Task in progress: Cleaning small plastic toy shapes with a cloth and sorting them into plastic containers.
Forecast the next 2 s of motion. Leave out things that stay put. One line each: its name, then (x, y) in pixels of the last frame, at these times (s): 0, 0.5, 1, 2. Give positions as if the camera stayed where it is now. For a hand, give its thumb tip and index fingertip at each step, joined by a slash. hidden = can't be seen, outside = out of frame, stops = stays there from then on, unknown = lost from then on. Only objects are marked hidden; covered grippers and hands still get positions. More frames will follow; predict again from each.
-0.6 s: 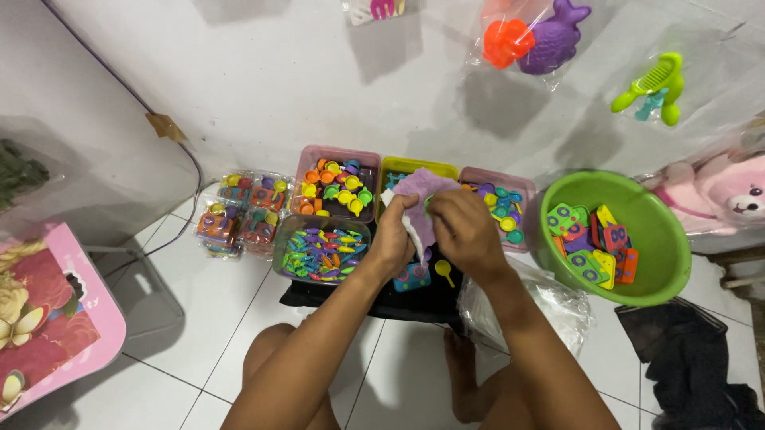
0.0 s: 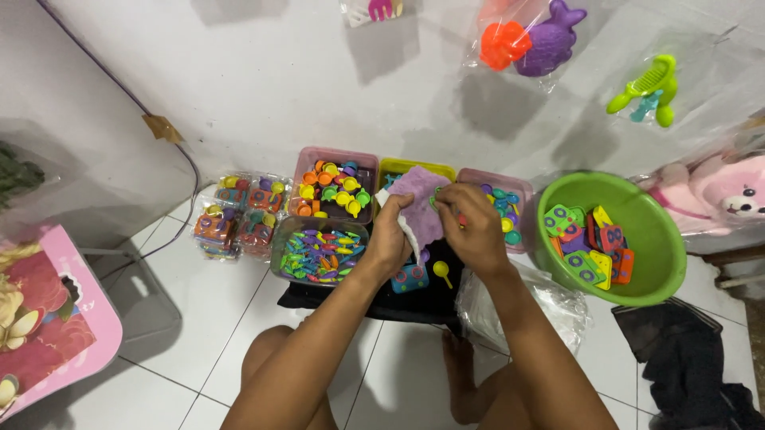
small green toy piece: (434, 198) (430, 205) (440, 205) (425, 216)
right hand: (438, 201)/(437, 199) (433, 213)/(430, 212) (440, 204)/(440, 206) (427, 216)/(427, 216)

